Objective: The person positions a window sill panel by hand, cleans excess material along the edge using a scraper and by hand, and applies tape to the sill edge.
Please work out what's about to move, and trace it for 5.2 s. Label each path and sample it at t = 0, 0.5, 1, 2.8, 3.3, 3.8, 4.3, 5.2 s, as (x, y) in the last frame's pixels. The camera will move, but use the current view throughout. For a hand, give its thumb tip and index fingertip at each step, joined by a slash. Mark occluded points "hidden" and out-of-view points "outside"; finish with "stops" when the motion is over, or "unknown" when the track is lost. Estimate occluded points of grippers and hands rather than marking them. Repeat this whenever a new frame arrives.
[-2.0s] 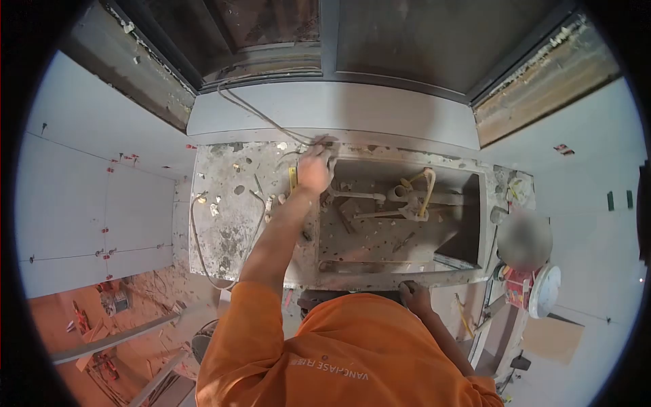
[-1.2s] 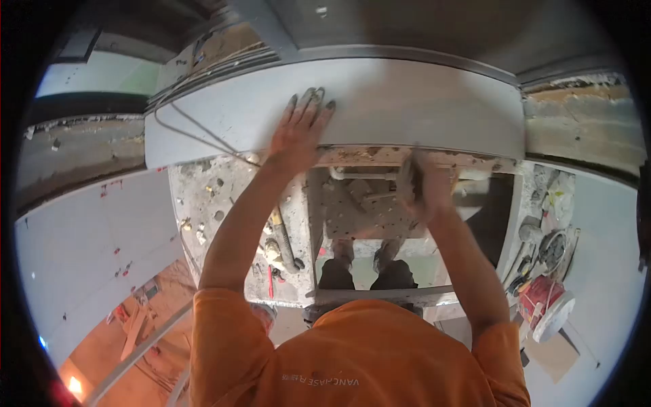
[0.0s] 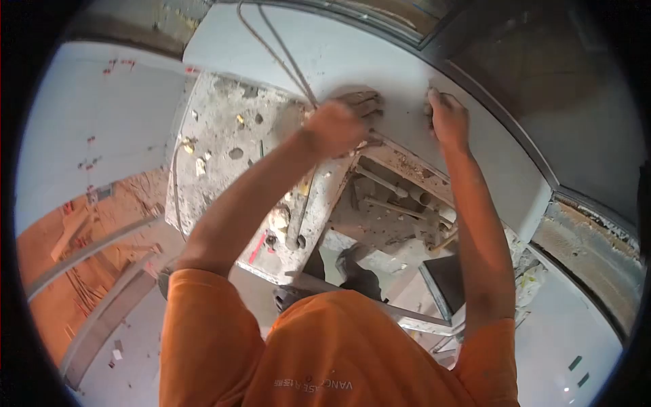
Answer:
roll of green tape: hidden hidden hidden (466, 346) hidden hidden hidden (444, 347)
left hand: (371, 140)/(383, 109) (349, 129)/(355, 124) (354, 128)/(354, 126) (311, 307)/(311, 294) (328, 340)/(324, 326) (353, 297)/(354, 279) (404, 152)/(415, 138) (387, 145)/(388, 143)
right hand: (434, 93)/(425, 101) (405, 148)/(402, 133) (409, 151)/(405, 136) (431, 333)/(435, 329) (455, 346)/(459, 343) (450, 348)/(450, 344) (451, 353)/(450, 347) (444, 359)/(444, 353)

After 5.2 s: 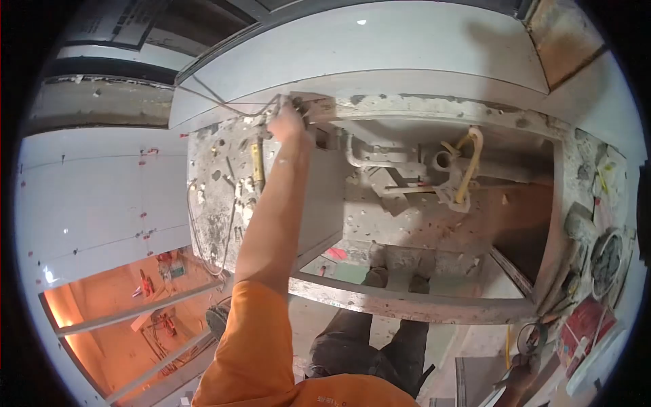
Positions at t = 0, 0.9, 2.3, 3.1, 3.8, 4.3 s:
roll of green tape: (530, 338) (518, 337) (465, 297) (351, 274) (317, 264) (293, 281)
left hand: (285, 96)/(294, 97) (451, 75)/(447, 77) (259, 128)/(256, 128) (215, 111)/(219, 112) (196, 123)/(196, 120) (192, 138)/(188, 131)
right hand: (535, 357)/(534, 348) (515, 356)/(513, 353) (478, 320)/(477, 319) (369, 296)/(368, 297) (329, 281)/(333, 283) (316, 312)/(317, 313)

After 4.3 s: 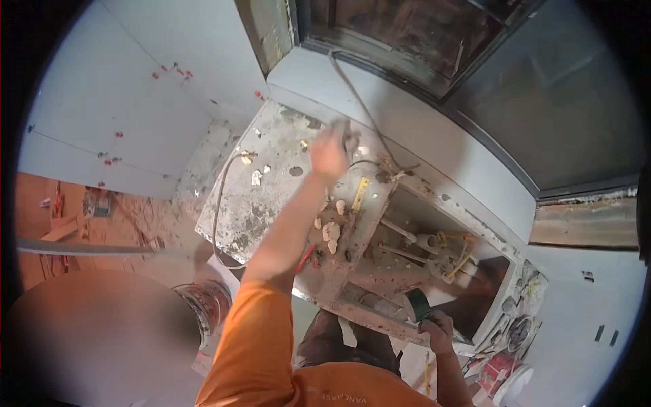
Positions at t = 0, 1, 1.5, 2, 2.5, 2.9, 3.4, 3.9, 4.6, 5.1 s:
roll of green tape: (415, 304) (441, 340) (439, 329) (434, 329) (432, 325) (432, 324) (444, 313) (451, 333) (437, 347) (433, 312)
hairpin-bent metal rod: (364, 109) (422, 83) (465, 95) (448, 93) (371, 102) (360, 103) (364, 110) stops
left hand: (354, 143)/(350, 132) (421, 154)/(424, 143) (442, 164)/(437, 146) (428, 167)/(428, 156) (399, 160)/(396, 158) (399, 159)/(392, 156) (395, 215)/(394, 214) (449, 332)/(461, 312) (433, 335)/(444, 323) (426, 298)/(434, 285)
right hand: (426, 324)/(423, 326) (445, 355)/(442, 356) (443, 345)/(440, 345) (439, 344)/(436, 346) (436, 341)/(434, 343) (436, 339)/(434, 341) (451, 333)/(445, 335) (455, 346)/(450, 342) (450, 358)/(458, 351) (449, 328)/(454, 313)

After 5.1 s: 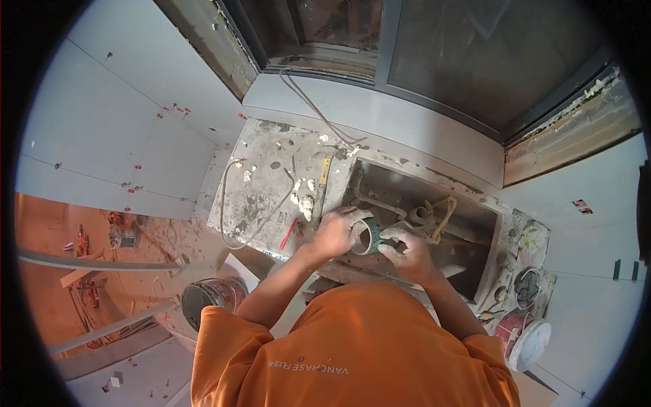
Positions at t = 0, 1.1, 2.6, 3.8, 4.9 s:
roll of green tape: (366, 236) (362, 176) (399, 147) (371, 151) (371, 155)
strip of green tape: hidden hidden (402, 135) (380, 130) (379, 130)
left hand: (360, 226)/(366, 214) (363, 183)/(364, 176) (393, 155)/(398, 165) (370, 150)/(374, 167) (370, 156)/(372, 172)
right hand: (384, 248)/(385, 234) (373, 159)/(372, 153) (406, 131)/(410, 128) (391, 124)/(390, 111) (374, 134)/(381, 126)

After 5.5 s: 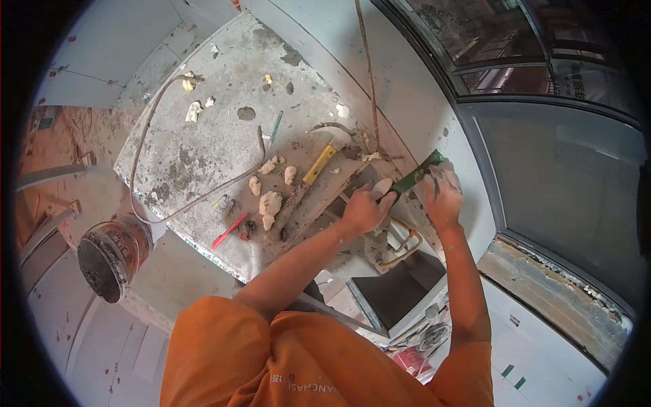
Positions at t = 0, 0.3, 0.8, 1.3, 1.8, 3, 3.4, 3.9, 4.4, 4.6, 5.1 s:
roll of green tape: (384, 192) (383, 198) (379, 197) (375, 193) (380, 187) (384, 199) (385, 195) (385, 196) (383, 196) (385, 199) (388, 285)
left hand: (392, 197)/(382, 194) (396, 197)/(387, 200) (387, 198)/(380, 196) (384, 192)/(374, 192) (388, 187)/(380, 168) (408, 173)/(391, 179) (411, 170)/(394, 172) (410, 171)/(390, 170) (400, 171)/(393, 171) (400, 170)/(397, 173) (392, 283)/(388, 283)
right hand: (423, 181)/(433, 168) (424, 185)/(428, 170) (426, 181)/(429, 164) (431, 184)/(433, 167) (428, 165)/(439, 159) (428, 163)/(443, 170) (427, 164)/(439, 167) (416, 169)/(432, 165) (406, 166)/(426, 165) stops

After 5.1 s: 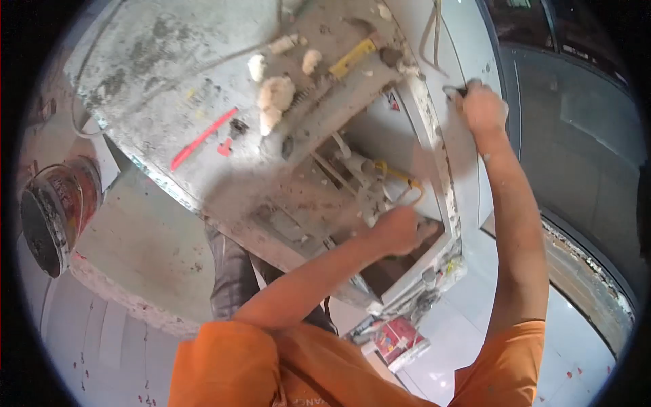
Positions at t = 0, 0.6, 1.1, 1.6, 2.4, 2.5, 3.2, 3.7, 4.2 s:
roll of green tape: (419, 232) (348, 252) (324, 202) (263, 241) (233, 374) (212, 373) (213, 356) (203, 340) (174, 326)
strip of green tape: (458, 93) (464, 93) (470, 93) (476, 94) stops
left hand: (427, 228)/(417, 230) (361, 260)/(360, 241) (344, 215)/(346, 192) (292, 235)/(294, 210) (255, 364)/(242, 342) (227, 360)/(216, 339) (219, 335)/(208, 320) (219, 326)/(209, 316) (194, 312)/(183, 303)
right hand: (452, 91)/(469, 91) (465, 98)/(481, 90) (469, 77)/(479, 59) (434, 119)/(443, 106) (479, 173)/(487, 166) (494, 130)/(502, 128) (474, 87)/(487, 72) (477, 205)/(491, 201) (461, 197)/(454, 197)

